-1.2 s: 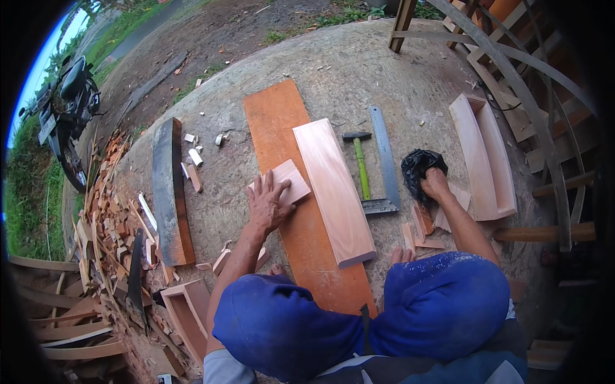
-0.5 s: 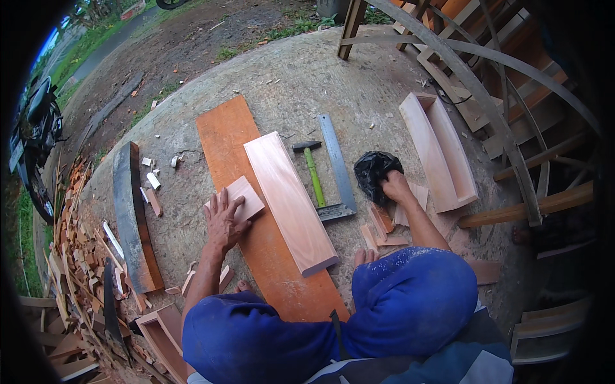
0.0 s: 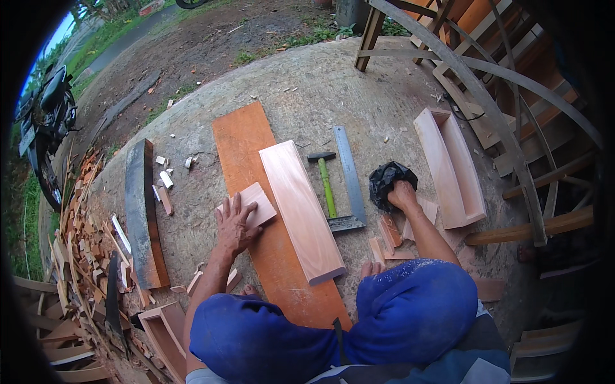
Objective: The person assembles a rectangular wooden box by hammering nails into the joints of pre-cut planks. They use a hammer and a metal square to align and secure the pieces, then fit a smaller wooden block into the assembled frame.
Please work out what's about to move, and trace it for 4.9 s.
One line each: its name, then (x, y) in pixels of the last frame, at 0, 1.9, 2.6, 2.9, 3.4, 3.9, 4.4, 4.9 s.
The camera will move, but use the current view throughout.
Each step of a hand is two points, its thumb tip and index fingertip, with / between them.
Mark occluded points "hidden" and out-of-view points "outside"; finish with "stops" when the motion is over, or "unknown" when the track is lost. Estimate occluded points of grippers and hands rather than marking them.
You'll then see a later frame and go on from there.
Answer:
green-handled hammer: (326, 180) (326, 180) (326, 180) (326, 180) (326, 180) (328, 178) (334, 170) (320, 182)
small metal nail: hidden (402, 197) (338, 160) (322, 176) (289, 209) (271, 210) (269, 206) (269, 204)
right hand: (392, 191)/(392, 186) (403, 190)/(403, 191) (336, 160)/(339, 163) (320, 175)/(323, 181) (288, 199)/(293, 199) (329, 190)/(335, 171) (329, 176)/(334, 166) (325, 191)/(321, 172)

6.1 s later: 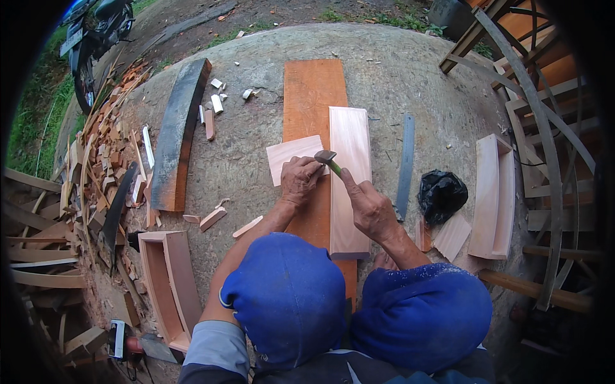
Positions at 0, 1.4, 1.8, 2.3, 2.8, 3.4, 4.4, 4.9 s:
small pale wooden block: (295, 156) (298, 156) (299, 156) (301, 158) (300, 162) (297, 167) stops
green-handled hammer: (336, 170) (341, 170) (338, 168) (339, 171) (355, 207) (356, 206) (358, 196) (342, 161)
small metal nail: hidden hidden hidden hidden hidden (379, 147) (312, 148) (314, 148)
left hand: (321, 171)/(321, 167) (321, 181)/(323, 162) (320, 181)/(315, 151) (323, 181)/(319, 152) (311, 189)/(308, 150) (303, 165)/(307, 148) (312, 152)/(310, 148) (313, 153)/(311, 150)
right hand: (360, 197)/(344, 168) (360, 196)/(347, 168) (358, 197)/(346, 168) (363, 193)/(349, 166) (365, 196)/(365, 181) (376, 152)/(377, 150) (354, 204)/(357, 191) (348, 181)/(349, 152)

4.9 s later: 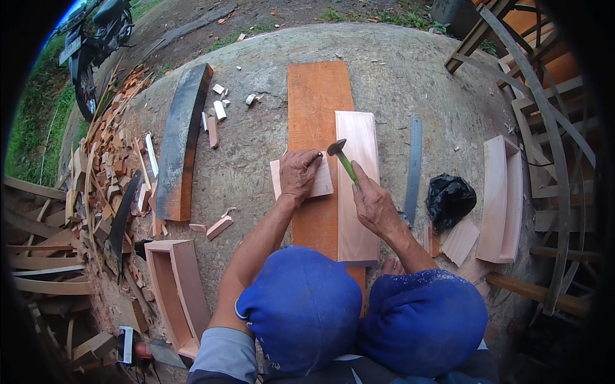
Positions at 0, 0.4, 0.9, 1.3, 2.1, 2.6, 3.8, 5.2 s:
small pale wooden block: (302, 178) (302, 178) (302, 177) (303, 175) (301, 177) (302, 176) (302, 174) (341, 215)
green-handled hammer: (349, 168) (333, 160) (333, 157) (337, 158) (333, 159) (337, 159) (383, 172) (405, 198)
left hand: (320, 160)/(317, 156) (320, 161)/(320, 154) (321, 161)/(322, 155) (322, 160)/(321, 157) (319, 161)/(319, 157) (318, 160)/(319, 156) (315, 160)/(318, 158) (313, 223)/(360, 184)
right hand: (356, 188)/(356, 159) (353, 187)/(341, 157) (352, 188)/(343, 157) (354, 187)/(346, 158) (350, 189)/(340, 157) (354, 190)/(345, 158) (377, 185)/(387, 164) (387, 199)/(383, 183)

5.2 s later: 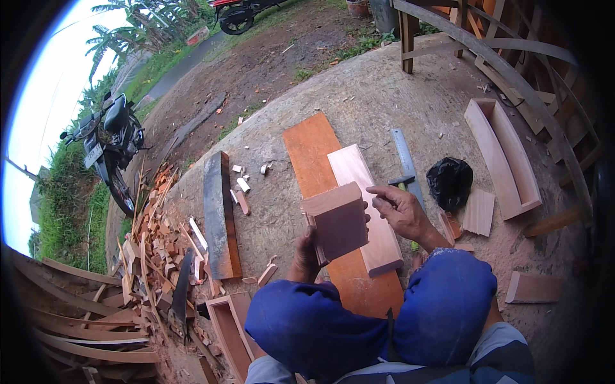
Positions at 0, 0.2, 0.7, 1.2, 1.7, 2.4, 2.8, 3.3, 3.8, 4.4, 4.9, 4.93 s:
small pale wooden block: (336, 223) (318, 221) (293, 242) (309, 184) (320, 179) (323, 193) (323, 200) (324, 201) (328, 198) (328, 194) stops
long pale wooden plank: (369, 209) (366, 209) (364, 212) (363, 235) (360, 235) (363, 246) (360, 248) (351, 235) (356, 231) (356, 226) stops
left hand: (308, 229)/(350, 198) (288, 216)/(324, 197) (279, 239)/(293, 226) (307, 193)/(303, 186) (323, 185)/(317, 180) (312, 205)/(318, 195) (316, 207)/(317, 203) (326, 209)/(318, 205) (323, 205)/(329, 196) (316, 204)/(327, 192) (321, 200)/(324, 195) (321, 200)/(325, 194)
right hand: (377, 202)/(372, 192) (384, 215)/(388, 202) (371, 234)/(372, 207) (358, 261)/(367, 220) (338, 214)/(343, 185) (333, 209)/(336, 188) (331, 207)/(335, 187) (329, 209)/(336, 193) (337, 211)/(342, 187) stops

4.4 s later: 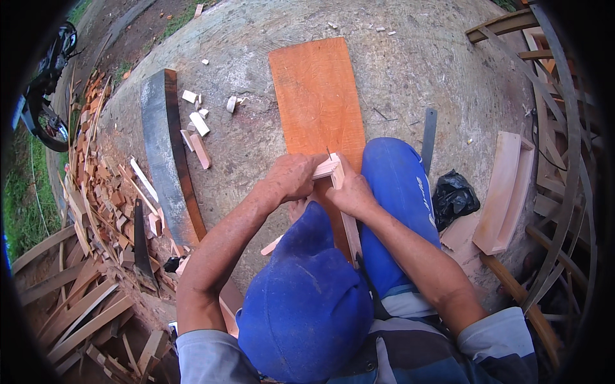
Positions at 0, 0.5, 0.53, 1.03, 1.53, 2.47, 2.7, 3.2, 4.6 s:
green-handled hammer: hidden hidden hidden hidden hidden hidden hidden (401, 119) (326, 101)
left hand: (308, 181)/(324, 164) (316, 183)/(319, 168) (317, 183)/(320, 168) (335, 184)/(317, 166) (346, 189)/(316, 172) (343, 192)/(316, 174) (348, 187)/(314, 177) stops
right hand: (331, 190)/(341, 150) (327, 193)/(338, 150) (327, 194)/(338, 151) (326, 191)/(337, 156) (326, 205)/(337, 162) (418, 211)/(417, 200) (418, 200)/(419, 197) (411, 137)/(414, 131) (346, 94)/(327, 83)

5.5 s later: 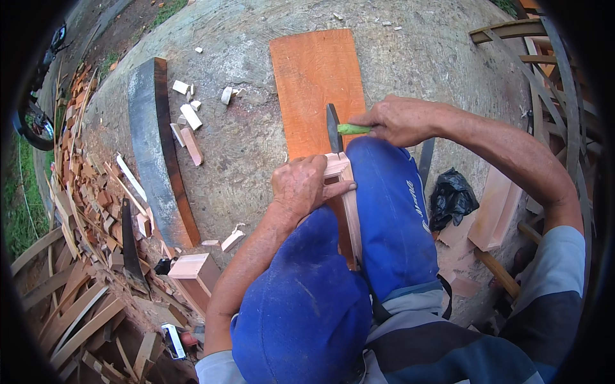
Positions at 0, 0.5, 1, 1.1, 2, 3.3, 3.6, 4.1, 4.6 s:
small pale wooden block: (333, 168) (334, 168) (335, 167) (335, 171) (333, 167) (330, 176) (350, 158) (342, 140) (339, 141)
long pale wooden plank: (352, 212) (351, 212) (352, 211) (352, 212) (353, 213) (350, 227) (342, 221) (337, 217) (341, 222)
green-handled hammer: (351, 129) (346, 76) (355, 56) (355, 137) (401, 92) stops
small metal nail: hidden hidden hidden hidden hidden (316, 155) (311, 149) (327, 135) hidden
left hand: (353, 188)/(318, 174) (354, 189)/(318, 175) (354, 190)/(318, 177) (354, 189)/(318, 177) (351, 190)/(320, 173) (309, 180)/(301, 166) (328, 173)/(310, 155) (341, 161)/(313, 136) (351, 149)/(317, 131)
right hand: (363, 108)/(344, 99) (363, 82)/(346, 61) (369, 98)/(352, 82) (367, 111)/(348, 97) (400, 99)/(402, 84) (352, 192)/(348, 176) (346, 188)/(349, 165) (362, 150)/(352, 133) (359, 145)/(357, 135)

